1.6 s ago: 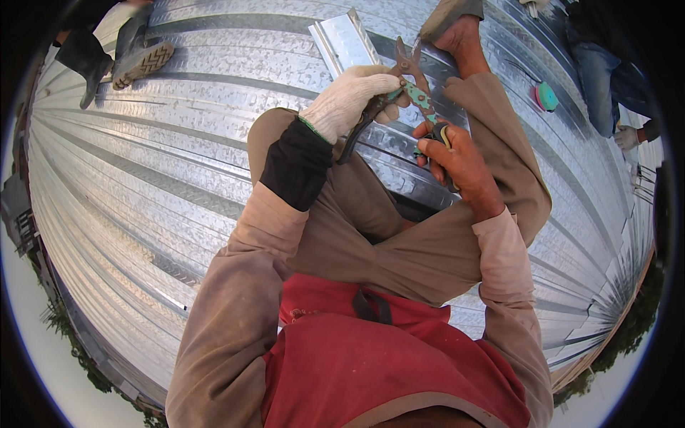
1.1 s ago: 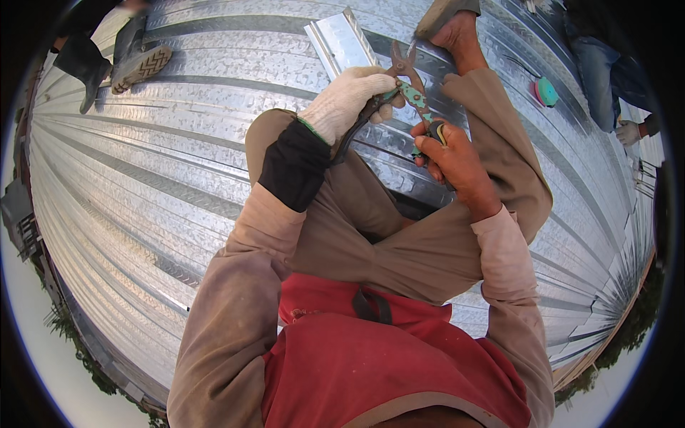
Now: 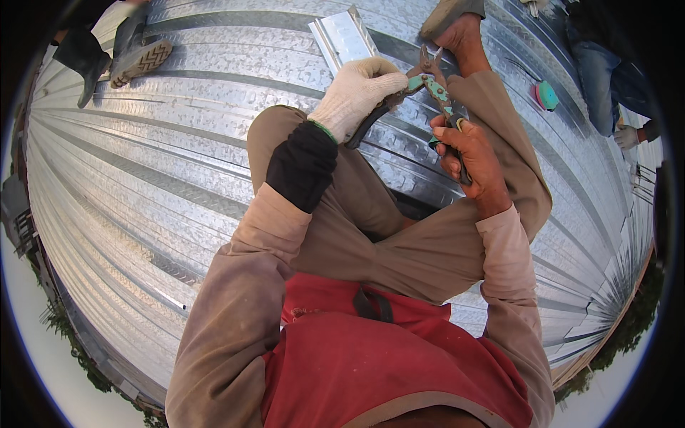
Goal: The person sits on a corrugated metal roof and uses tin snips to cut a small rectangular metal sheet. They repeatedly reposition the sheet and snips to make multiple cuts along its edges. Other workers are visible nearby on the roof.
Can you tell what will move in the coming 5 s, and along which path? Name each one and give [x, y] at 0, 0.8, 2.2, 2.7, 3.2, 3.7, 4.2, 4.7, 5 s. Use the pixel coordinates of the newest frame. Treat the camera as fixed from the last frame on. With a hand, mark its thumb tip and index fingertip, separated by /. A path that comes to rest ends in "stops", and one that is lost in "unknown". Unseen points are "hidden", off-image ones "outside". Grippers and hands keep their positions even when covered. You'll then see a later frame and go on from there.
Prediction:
rusty tin snips with green paint and yellow-black handles: [429, 83] [423, 85] [431, 80] [426, 83] [403, 84] [413, 85] [400, 92] stops
left hand: [406, 80]/[404, 85] [404, 88]/[393, 84] [409, 81]/[402, 87] [402, 88]/[398, 90] [403, 83]/[411, 80] [405, 77]/[409, 73] [392, 81]/[396, 82] [394, 85]/[392, 83] [387, 84]/[391, 84]
right hand: [439, 130]/[433, 127] [430, 132]/[430, 128] [442, 125]/[430, 118] [440, 127]/[428, 120] [409, 152]/[421, 121] [414, 150]/[426, 119] [402, 151]/[414, 122] [400, 147]/[412, 120] [402, 144]/[414, 118]

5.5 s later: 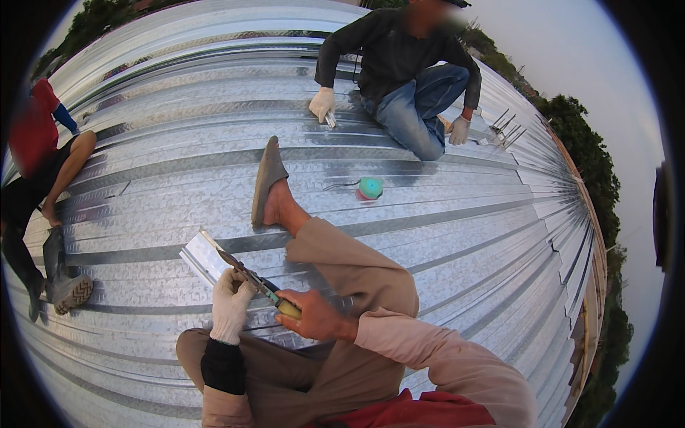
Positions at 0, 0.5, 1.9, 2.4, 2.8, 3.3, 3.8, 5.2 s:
rusty tin snips with green paint and yellow-black handles: [258, 284] [256, 282] [284, 272] [282, 274] [282, 274] [275, 265] [278, 269] [284, 268]
left hand: [250, 282]/[249, 282] [252, 282]/[251, 278] [272, 284]/[270, 278] [272, 284]/[269, 280] [270, 284]/[267, 277] [263, 284]/[270, 273] [276, 287]/[273, 273] [286, 288]/[281, 276]
right hand: [277, 319]/[275, 296] [278, 318]/[274, 283] [292, 305]/[282, 281] [292, 307]/[280, 282] [291, 306]/[279, 280] [289, 282]/[290, 259] [287, 286]/[288, 272] [291, 281]/[293, 276]

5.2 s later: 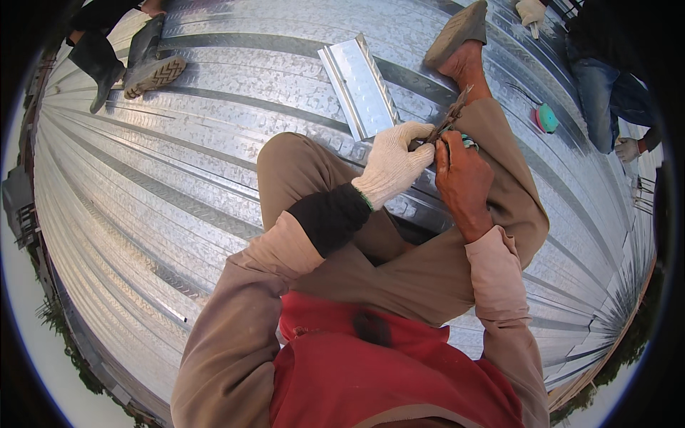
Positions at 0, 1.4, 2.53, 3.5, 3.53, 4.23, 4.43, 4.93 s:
rusty tin snips with green paint and yellow-black handles: [441, 126] [432, 112] [416, 118] [433, 122] [431, 123] [409, 124] stops
left hand: [433, 148]/[431, 132] [427, 129]/[423, 127] [383, 104]/[404, 105] [419, 127]/[422, 116] [421, 128]/[423, 116] [403, 125]/[400, 129] stops
right hand: [439, 144]/[444, 141] [469, 130]/[468, 128] [409, 183]/[401, 155] [413, 171]/[428, 149] [412, 171]/[428, 147] [402, 172]/[414, 146] stops

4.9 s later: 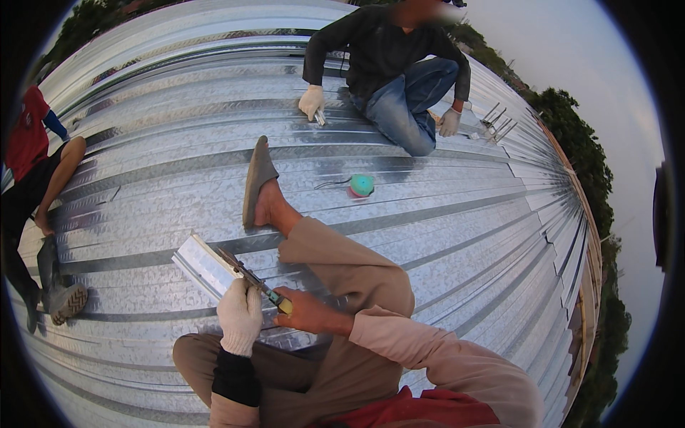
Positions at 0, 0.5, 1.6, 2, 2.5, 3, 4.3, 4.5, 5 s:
right hand: [274, 321]/[272, 295] [275, 321]/[273, 295] [276, 319]/[276, 298] [277, 320]/[277, 300] [275, 322]/[270, 278] [273, 321]/[267, 275] stops

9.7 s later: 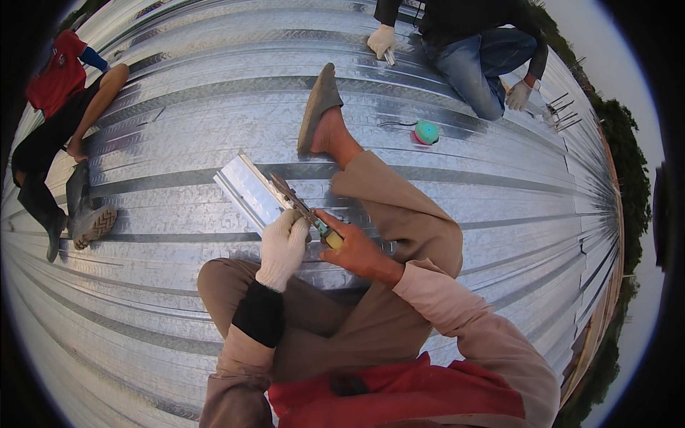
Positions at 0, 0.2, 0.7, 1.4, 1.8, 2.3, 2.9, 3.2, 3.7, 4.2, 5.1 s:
rusty tin snips with green paint and yellow-black handles: [308, 215] [311, 211] [315, 206] [316, 205] [316, 205] [317, 205] [316, 202] [315, 203] [315, 201] [317, 201] [326, 204]
left hand: [303, 220]/[305, 227] [305, 216]/[309, 224] [307, 216]/[309, 220] [308, 215]/[310, 219] [308, 216]/[307, 217] [306, 213]/[309, 214] [265, 200]/[279, 197] [281, 202]/[288, 196] [305, 210]/[308, 210] [309, 213]/[308, 215] [314, 212]/[310, 205]
right hand: [322, 258]/[315, 208] [322, 255]/[320, 205] [325, 254]/[325, 211] [324, 253]/[326, 210] [324, 253]/[325, 211] [327, 251]/[327, 204] [325, 252]/[326, 204] [325, 253]/[323, 206] [325, 251]/[322, 205] [326, 252]/[324, 206] [336, 248]/[334, 205]

